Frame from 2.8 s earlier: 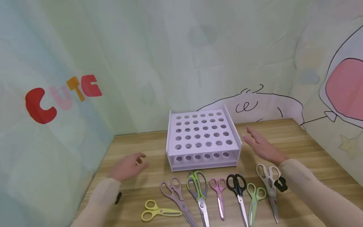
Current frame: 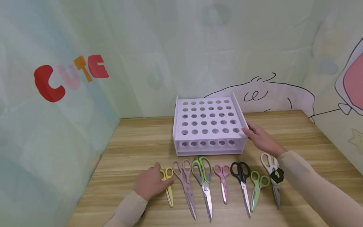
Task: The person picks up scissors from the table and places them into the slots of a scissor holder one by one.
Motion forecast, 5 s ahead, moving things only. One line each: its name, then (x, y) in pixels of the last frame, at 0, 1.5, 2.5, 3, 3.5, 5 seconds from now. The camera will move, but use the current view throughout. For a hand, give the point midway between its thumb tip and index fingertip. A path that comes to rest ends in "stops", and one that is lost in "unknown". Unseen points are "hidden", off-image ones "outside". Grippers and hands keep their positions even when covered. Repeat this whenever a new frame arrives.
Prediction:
small yellow scissors: (168, 183) (159, 152) (170, 122) (179, 121) (183, 127) (185, 133)
left hand: (160, 175) (155, 141) (161, 112) (172, 113) (178, 120) (172, 124)

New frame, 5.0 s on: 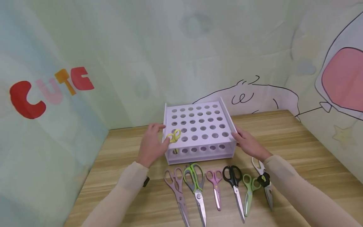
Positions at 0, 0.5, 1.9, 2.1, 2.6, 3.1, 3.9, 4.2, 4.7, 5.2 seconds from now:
large mauve scissors: (180, 197) (180, 197) (164, 193) (164, 193) (162, 187) (157, 172) (152, 138) (152, 126) (154, 109) (157, 105)
left hand: (161, 132) (153, 148) (162, 180) (163, 178) (162, 176) (154, 159) (146, 126) (145, 113) (143, 97) (145, 94)

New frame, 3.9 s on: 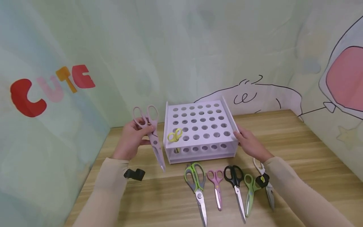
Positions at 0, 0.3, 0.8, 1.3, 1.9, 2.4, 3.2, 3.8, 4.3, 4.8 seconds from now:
large mauve scissors: (154, 137) (154, 125) (156, 108) (159, 104) (166, 105) (171, 113) (174, 118) stops
left hand: (147, 125) (146, 112) (145, 95) (147, 93) (157, 95) (164, 103) (169, 110) (164, 104) (155, 108) (150, 126)

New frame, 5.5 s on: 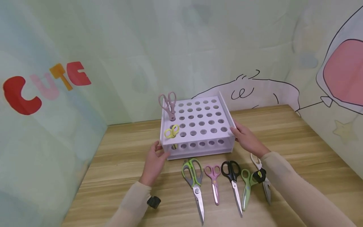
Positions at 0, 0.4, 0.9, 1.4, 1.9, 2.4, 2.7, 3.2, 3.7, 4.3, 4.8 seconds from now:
large green and gray kitchen scissors: (196, 187) (196, 187) (196, 187) (196, 187) (196, 187) (195, 189) (190, 187) (188, 187) (187, 185) (181, 164) (167, 136)
left hand: (158, 146) (161, 153) (170, 159) (171, 162) (182, 168) (186, 173) (185, 171) (186, 174) (182, 169) (173, 148) (153, 121)

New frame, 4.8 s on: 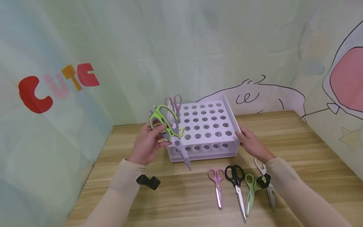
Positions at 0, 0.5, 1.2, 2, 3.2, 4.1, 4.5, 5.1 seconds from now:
large green and gray kitchen scissors: (174, 137) (162, 116) (154, 111) (166, 114) (177, 121) stops
left hand: (159, 122) (143, 104) (134, 102) (152, 105) (168, 116) (167, 113) (163, 111) (157, 115)

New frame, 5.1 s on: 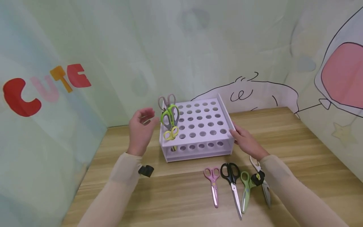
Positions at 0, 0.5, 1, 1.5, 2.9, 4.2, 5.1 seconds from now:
small pink scissors: (214, 184) (214, 184) (214, 184) (214, 184) (214, 184) (207, 179) (204, 170)
left hand: (150, 115) (154, 124) (172, 140) (190, 155) (206, 175) (201, 165) (196, 159)

